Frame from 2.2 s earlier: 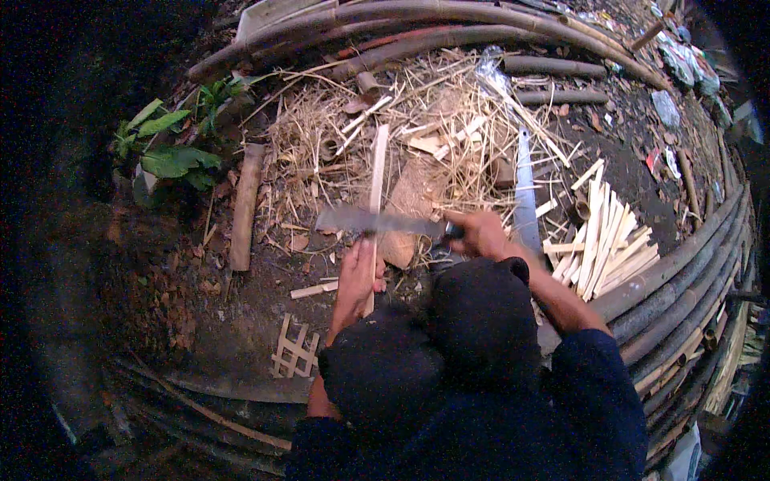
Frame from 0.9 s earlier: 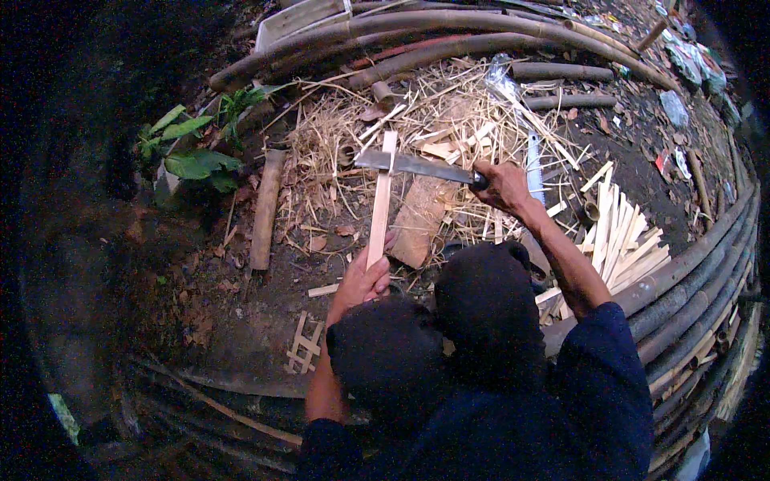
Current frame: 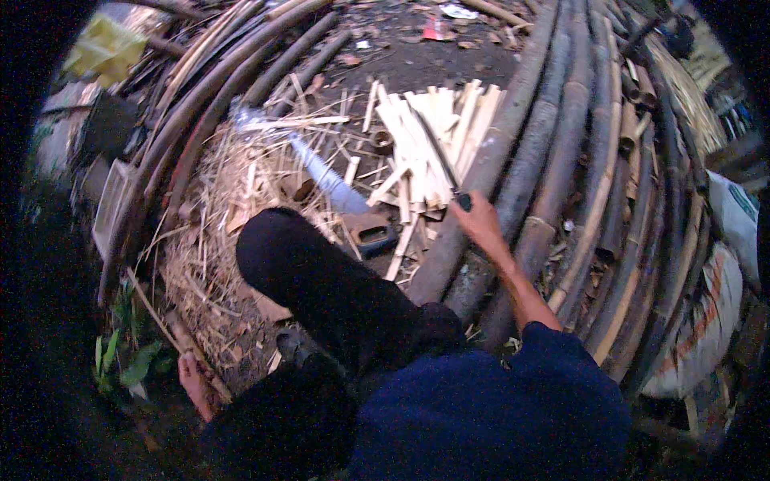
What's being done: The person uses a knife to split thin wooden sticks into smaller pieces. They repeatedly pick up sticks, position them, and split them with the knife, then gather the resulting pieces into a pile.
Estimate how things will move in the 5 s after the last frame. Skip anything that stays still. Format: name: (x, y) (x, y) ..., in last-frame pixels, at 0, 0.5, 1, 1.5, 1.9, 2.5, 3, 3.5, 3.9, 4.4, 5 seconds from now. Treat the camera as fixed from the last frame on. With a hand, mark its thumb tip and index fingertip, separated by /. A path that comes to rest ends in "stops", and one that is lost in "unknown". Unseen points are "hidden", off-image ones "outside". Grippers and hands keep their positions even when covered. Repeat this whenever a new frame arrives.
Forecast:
large knife with black handle: (440, 159) (536, 170) (538, 175) stops
flat bamboo strip: (166, 331) (162, 206) (338, 129) (412, 151) hidden hidden hidden hidden hidden hidden hidden
left hand: (188, 352)/(191, 349) (177, 224)/(183, 229) (347, 137)/(346, 141) (384, 188)/(380, 181) (378, 197)/(378, 192) (404, 158)/(395, 165) (427, 152)/(413, 160) (425, 152)/(406, 153) (419, 142)/(415, 154) (418, 141)/(406, 150) (418, 145)/(405, 152)
right hand: (452, 205)/(466, 200) (516, 185)/(528, 175) (378, 171)/(378, 176) (463, 179)/(476, 177) (453, 190)/(459, 189) (447, 162)/(466, 158) (479, 150)/(504, 166) (476, 148)/(499, 161) (464, 139)/(488, 155) (434, 150)/(448, 143) (467, 155)/(486, 150)

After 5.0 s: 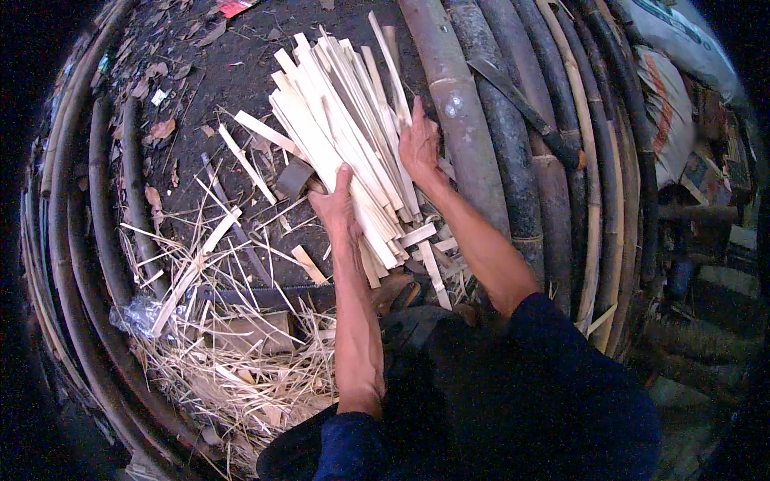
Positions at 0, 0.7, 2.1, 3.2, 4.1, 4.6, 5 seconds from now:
bundle of pale bamboo strips: (343, 144) (360, 137) (350, 152) (298, 171) outside outside outside
short bamboo ring: (295, 178) (295, 178) (175, 153) (149, 178) stops
flat bamboo strip: (272, 135) (272, 135) (272, 135) (272, 135) (272, 135) (272, 135) (278, 87)
left hand: (347, 166)/(327, 179) (376, 151)/(345, 153) (218, 154)/(177, 167) (298, 188)/(313, 177) unknown
right hand: (402, 125)/(418, 103) (384, 106)/(392, 115) (378, 118)/(390, 121) (313, 203)/(330, 156) outside (341, 151)/(349, 138) (331, 156)/(330, 140)

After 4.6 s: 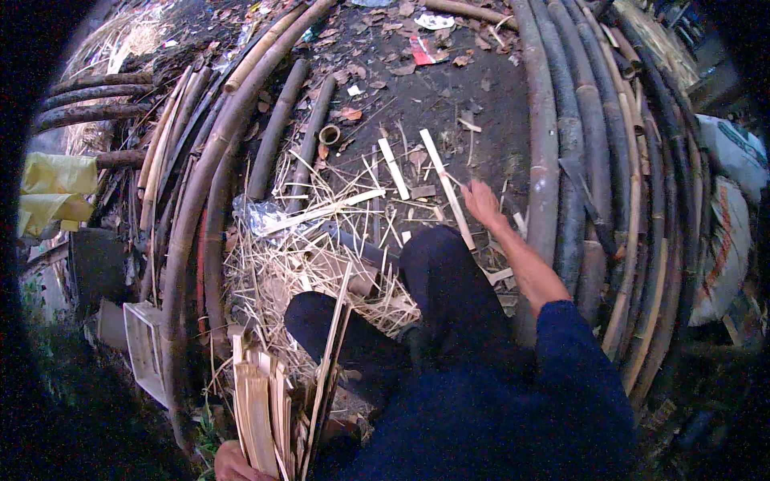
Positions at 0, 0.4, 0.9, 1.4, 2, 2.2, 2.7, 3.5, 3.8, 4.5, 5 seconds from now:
bundle of pale bamboo strips: (269, 415) (285, 434) (278, 432) (281, 460) (290, 476) (265, 441) (252, 387) (286, 466) outside outside outside
flat bamboo strip: (446, 189) (426, 133) (310, 386) (301, 443) (307, 464) (288, 440) (265, 393) (305, 449) (341, 469) (367, 480) outside
brown wooden plank: hidden hidden hidden hidden hidden hidden hidden (337, 377) (337, 377) (343, 354) (315, 373)
left hand: outside outside outside outside outside outside (247, 469)/(258, 448) outside outside outside outside
right hand: (464, 187)/(471, 182) (458, 184)/(461, 176) (311, 445)/(276, 440) (372, 276)/(376, 264) (366, 211)/(372, 204) (468, 244)/(474, 242) (453, 287)/(457, 282) (424, 119)/(423, 111) (264, 244)/(264, 239) (310, 310)/(285, 305) (270, 311)/(250, 321)

